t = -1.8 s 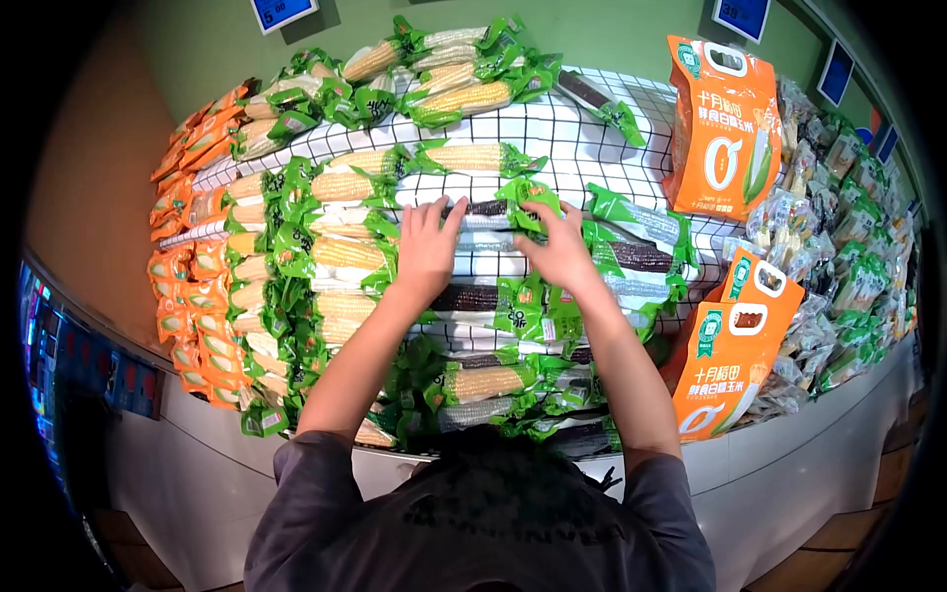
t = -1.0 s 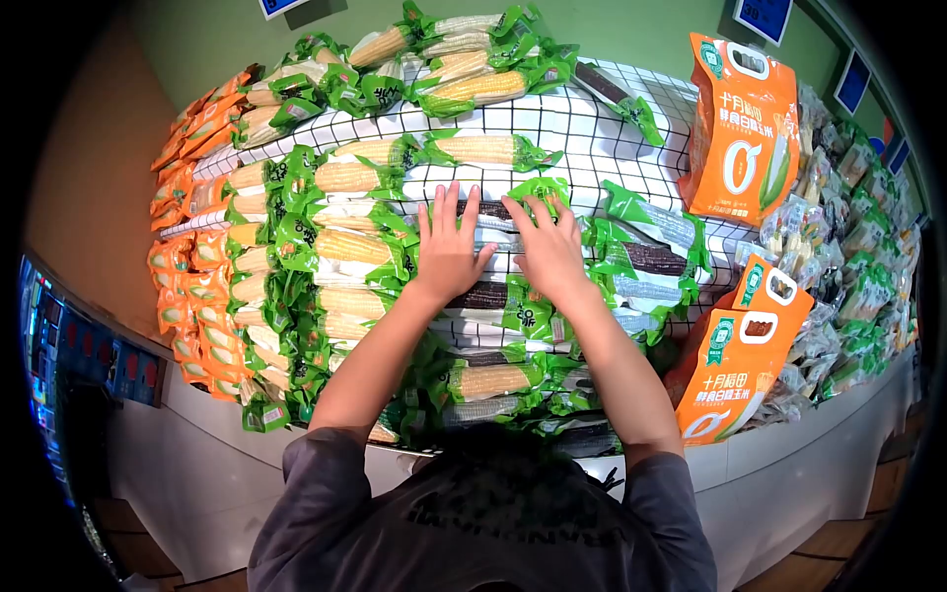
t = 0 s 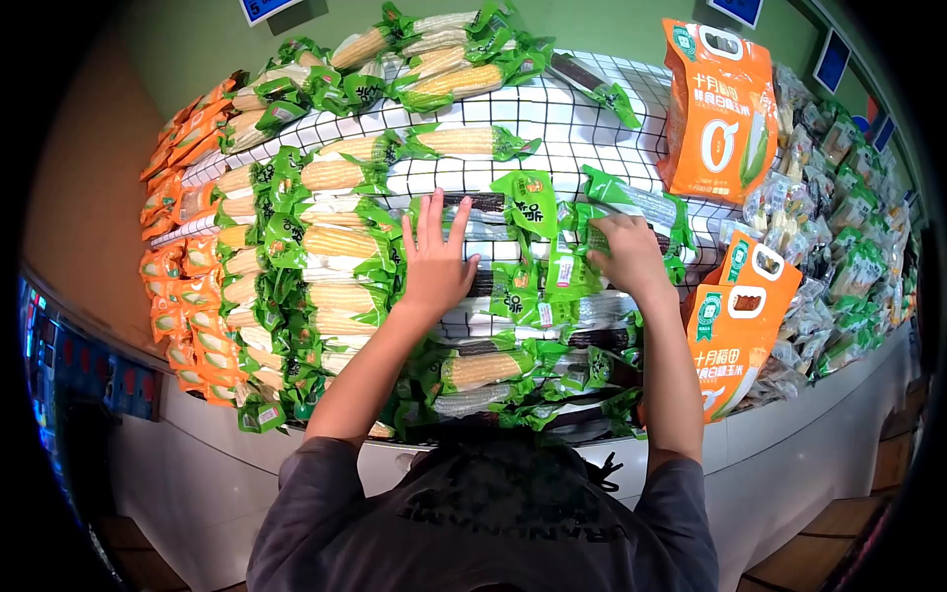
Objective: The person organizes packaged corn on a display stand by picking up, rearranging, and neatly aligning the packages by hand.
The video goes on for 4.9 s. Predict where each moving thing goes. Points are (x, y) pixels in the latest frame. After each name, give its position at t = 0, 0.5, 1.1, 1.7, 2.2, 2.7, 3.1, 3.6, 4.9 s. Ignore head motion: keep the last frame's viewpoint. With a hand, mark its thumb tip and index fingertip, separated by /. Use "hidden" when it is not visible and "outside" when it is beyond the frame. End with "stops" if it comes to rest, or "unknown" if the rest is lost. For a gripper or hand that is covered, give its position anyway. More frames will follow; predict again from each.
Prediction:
yellow corn in green wrapper: (482, 369) (482, 369) (482, 369) (481, 363) (473, 366) (427, 327) (329, 220) stops
purple corn in green wrapper: (639, 246) (620, 249) (618, 271) (589, 280) (589, 280) (589, 280) (589, 280) (589, 280) hidden
left hand: (476, 254)/(468, 198) (427, 318)/(389, 284) (470, 390)/(470, 357) (475, 386)/(472, 352) (467, 379)/(470, 350) (432, 353)/(426, 310) (314, 240)/(315, 196) (308, 221)/(319, 188) (466, 163)/(469, 123)
right hand: (593, 249)/(595, 214) (598, 262)/(596, 222) (631, 299)/(643, 261) (589, 340)/(592, 325) (580, 347)/(581, 333) (544, 342)/(546, 311) (438, 283)/(431, 245) (369, 244)/(355, 200) (571, 218)/(565, 183)

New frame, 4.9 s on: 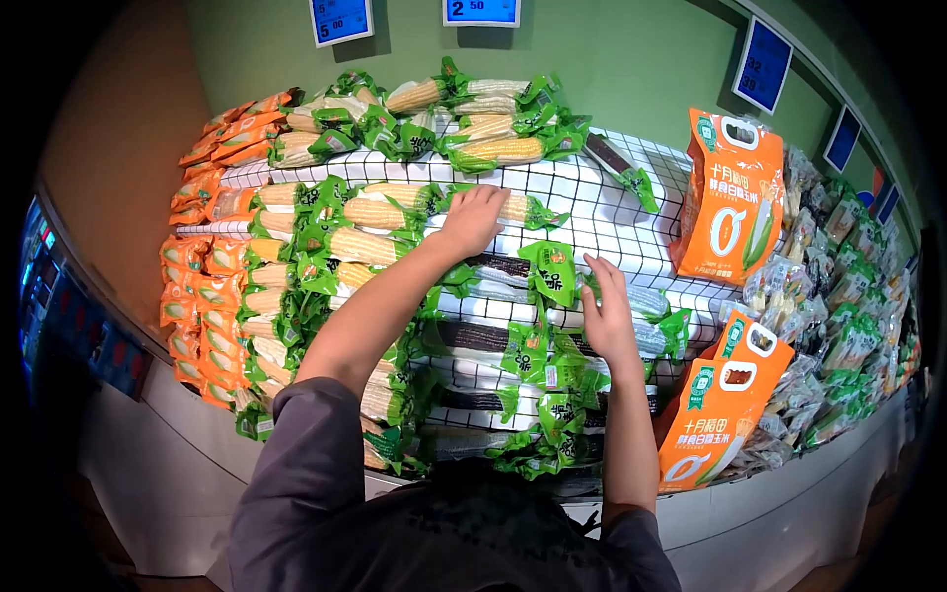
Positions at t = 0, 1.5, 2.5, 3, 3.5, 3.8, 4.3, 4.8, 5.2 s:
yellow corn in green wrapper: (499, 209) (377, 183) stops
purple corn in green wrapper: hidden hidden (642, 352) (542, 415) (521, 334) (532, 232) (502, 210) stops
left hand: (498, 226)/(507, 189) (377, 199)/(392, 164) (472, 320)/(485, 301) (522, 356)/(559, 376) (480, 299)/(493, 302) (487, 216)/(506, 220) (468, 252)/(474, 235) (494, 247)/(492, 213) (536, 274)/(541, 237)
right hand: (588, 289)/(587, 258) (613, 276)/(613, 256) (622, 366)/(621, 333) (552, 447)/(547, 438) (546, 396)/(597, 333) (559, 264)/(575, 227) (525, 225)/(530, 196) (610, 239)/(607, 229) (613, 304)/(615, 278)

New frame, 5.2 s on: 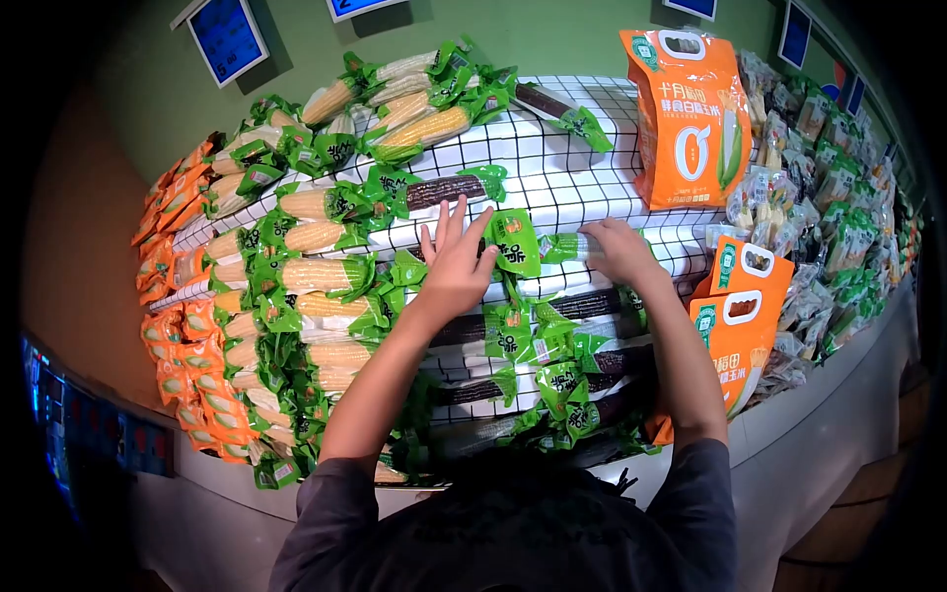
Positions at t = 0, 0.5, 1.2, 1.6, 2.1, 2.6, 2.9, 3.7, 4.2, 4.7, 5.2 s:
purple corn in green wrapper: (598, 246) (627, 214) (551, 280) (515, 254) (597, 191) (568, 181) stops
purple corn in green wrapper: (546, 104) (546, 104) (546, 104) (546, 104) (546, 104) (546, 104) (546, 104) (546, 105) (547, 112) (625, 196) (597, 358)
left hand: (492, 252)/(488, 211) (478, 281)/(476, 242) (557, 332)/(533, 265) (546, 275)/(525, 261) (581, 250)/(578, 218) (517, 202)/(519, 181) (498, 215)/(483, 181) (481, 222)/(476, 186) (480, 221)/(475, 186) (487, 211)/(481, 187) (608, 346)/(622, 321)
right hand: (588, 258)/(583, 230) (623, 227)/(628, 197) (562, 286)/(546, 216) (559, 327)/(545, 266) (622, 221)/(602, 177) (599, 192)/(570, 162) (607, 189)/(578, 162) (557, 148)/(570, 136) (587, 146)/(568, 108) (665, 176)/(644, 161) (648, 326)/(611, 331)

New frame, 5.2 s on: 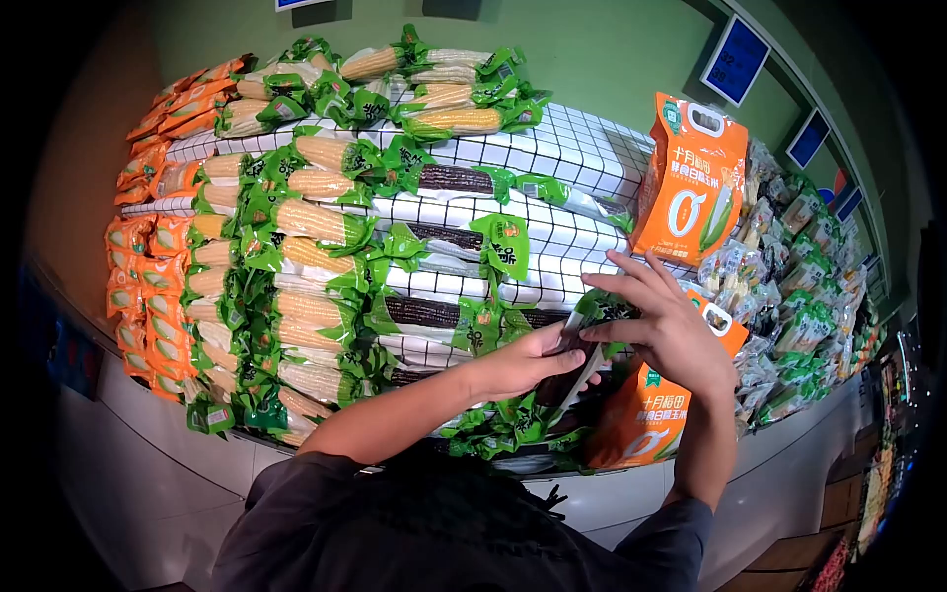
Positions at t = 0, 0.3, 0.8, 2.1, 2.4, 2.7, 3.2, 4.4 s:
purple corn in green wrapper: (570, 363) (550, 285) (497, 220) (452, 212) stops
left hand: (584, 353)/(597, 336) (556, 269)/(568, 263) (490, 224)/(488, 215) (407, 270)/(411, 259) (423, 329)/(433, 297) (427, 331)/(440, 297) (418, 377)/(428, 362) (433, 380)/(439, 363)
right hand: (627, 340)/(594, 336) (571, 328)/(574, 269) (528, 262)/(513, 200) (584, 252)/(578, 240) (553, 347)/(555, 327) (555, 348)/(562, 327) (555, 384)/(567, 349) (575, 391)/(574, 360)

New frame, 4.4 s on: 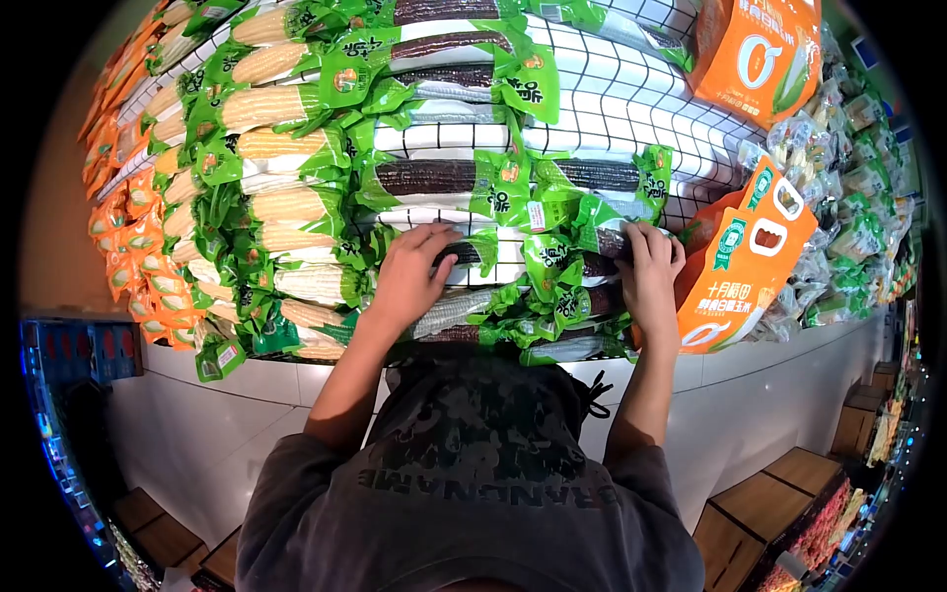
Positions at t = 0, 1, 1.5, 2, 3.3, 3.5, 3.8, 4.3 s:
purple corn in green wrapper: (624, 244) (444, 257) (429, 253) (434, 261) (438, 278) stops
purple corn in silver-backed green wrapper: (453, 309) (453, 309) (453, 309) hidden (446, 312) (446, 317) (452, 321) (455, 258)
left hand: (450, 259)/(455, 237) (401, 259)/(417, 262) (417, 283)/(418, 273) (425, 282)/(400, 273) (426, 334)/(437, 292) (427, 341)/(440, 296) (430, 339)/(443, 300) (425, 271)/(438, 244)
right hand: (627, 266)/(626, 226) (466, 279)/(457, 238) (451, 276)/(439, 240) (454, 282)/(450, 242) (473, 326)/(459, 295) (476, 326)/(465, 293) (480, 339)/(468, 294) (480, 283)/(488, 244)

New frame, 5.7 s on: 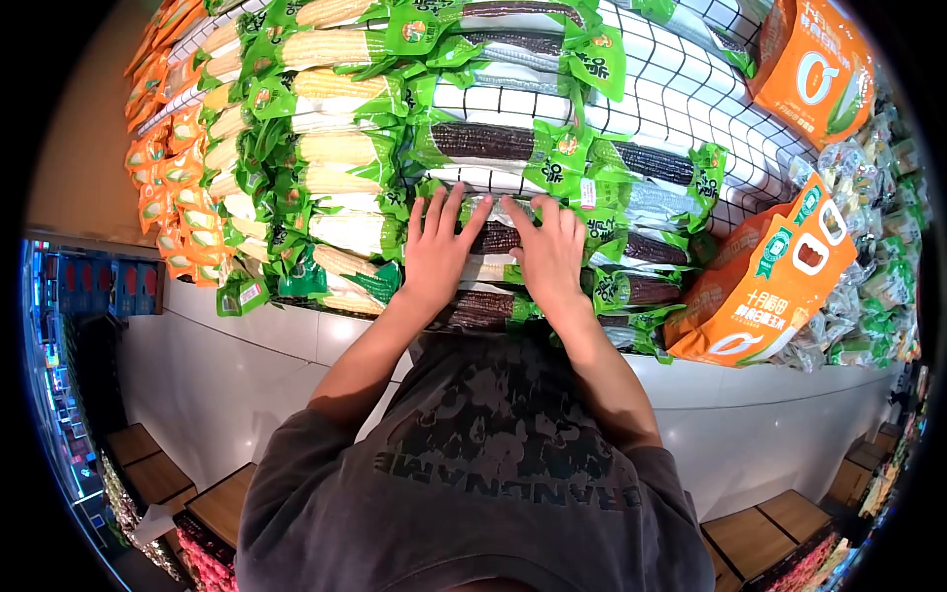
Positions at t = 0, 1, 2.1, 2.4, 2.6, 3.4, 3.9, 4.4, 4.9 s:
purple corn in green wrapper: (482, 238) (482, 238) (482, 238) (482, 238) (490, 257) (497, 239) (490, 255) (462, 259) (413, 268)
bright yellow corn in green wrapper: (488, 274) (494, 272) (491, 285) (575, 291) (626, 295) (623, 282) (607, 280) (502, 243) (405, 89)
left hand: (457, 237)/(489, 196) (460, 290)/(472, 280) (490, 309)/(474, 256) (480, 292)/(474, 261) (474, 285)/(476, 262) (474, 259)/(508, 241) (490, 287)/(500, 248) (534, 267)/(517, 199) (390, 88)/(414, 58)
right hand: (522, 248)/(508, 201) (526, 280)/(516, 270) (533, 287)/(530, 280) (647, 306)/(650, 296) (692, 329)/(697, 321) (689, 315)/(697, 308) (672, 309)/(676, 298) (570, 224)/(559, 196) (427, 157)/(409, 54)

